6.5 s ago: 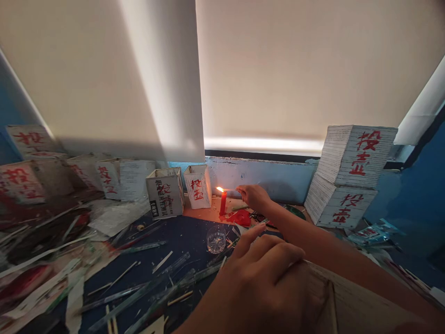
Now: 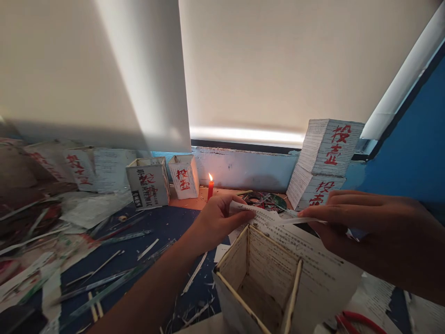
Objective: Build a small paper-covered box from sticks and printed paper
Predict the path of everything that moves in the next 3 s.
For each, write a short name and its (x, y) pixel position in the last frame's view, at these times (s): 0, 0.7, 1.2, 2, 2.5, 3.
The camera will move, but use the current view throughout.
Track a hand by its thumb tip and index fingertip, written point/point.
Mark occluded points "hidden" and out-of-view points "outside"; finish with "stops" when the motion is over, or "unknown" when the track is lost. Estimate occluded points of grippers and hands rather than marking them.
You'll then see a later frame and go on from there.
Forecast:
paper-covered stick box: (261, 280) (265, 280) (268, 282) (270, 285) (266, 278) (267, 282)
thin white glue stick: (297, 221) (268, 201) (265, 205) (270, 217) (258, 209) (258, 211)
left hand: (257, 215)/(250, 214) (259, 231)/(264, 215) (253, 230)/(249, 231) (252, 231)/(248, 232) (247, 228)/(250, 234) (247, 229)/(250, 233)
right hand: (314, 231)/(296, 223) (292, 215)/(273, 203) (291, 222)/(274, 211) (304, 236)/(285, 223) (273, 214)/(261, 210) (275, 214)/(260, 211)

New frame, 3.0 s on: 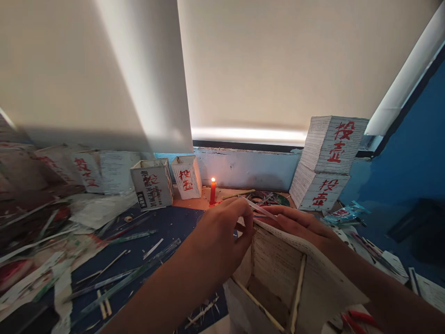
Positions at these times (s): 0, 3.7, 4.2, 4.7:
paper-covered stick box: (270, 280) hidden (245, 240) (249, 243)
red and yellow handled scissors: (349, 319) (349, 319) (357, 322) (378, 329)
right hand: (278, 212)/(263, 210) (317, 273)/(302, 256) outside/(346, 315) outside

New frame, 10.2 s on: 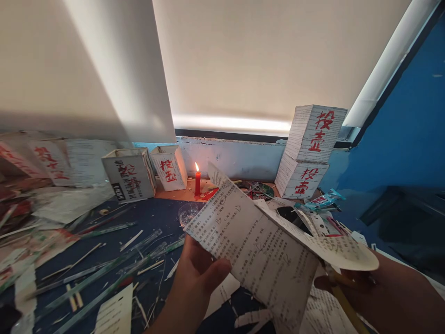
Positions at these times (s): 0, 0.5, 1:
red and yellow handled scissors: (330, 274) (320, 246) (317, 244)
left hand: (225, 258)/(213, 220) (236, 272)/(219, 223) (238, 277)/(223, 219)
right hand: (324, 267)/(325, 251) (314, 267)/(319, 248) (311, 260)/(316, 247)

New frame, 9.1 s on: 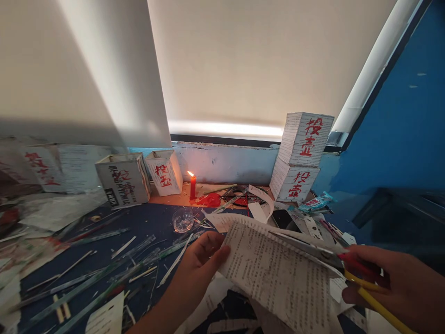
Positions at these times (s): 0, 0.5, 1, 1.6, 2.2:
red and yellow handled scissors: (337, 263) (322, 253) (312, 248) (308, 247) (301, 239)
left hand: (231, 246)/(228, 248) (232, 253)/(231, 251) (233, 261)/(231, 256) (231, 264)/(229, 260) (236, 275)/(234, 266)
right hand: (343, 288)/(351, 285) (324, 278)/(321, 262) (309, 270)/(313, 247) (300, 262)/(303, 243) (296, 258)/(295, 237)

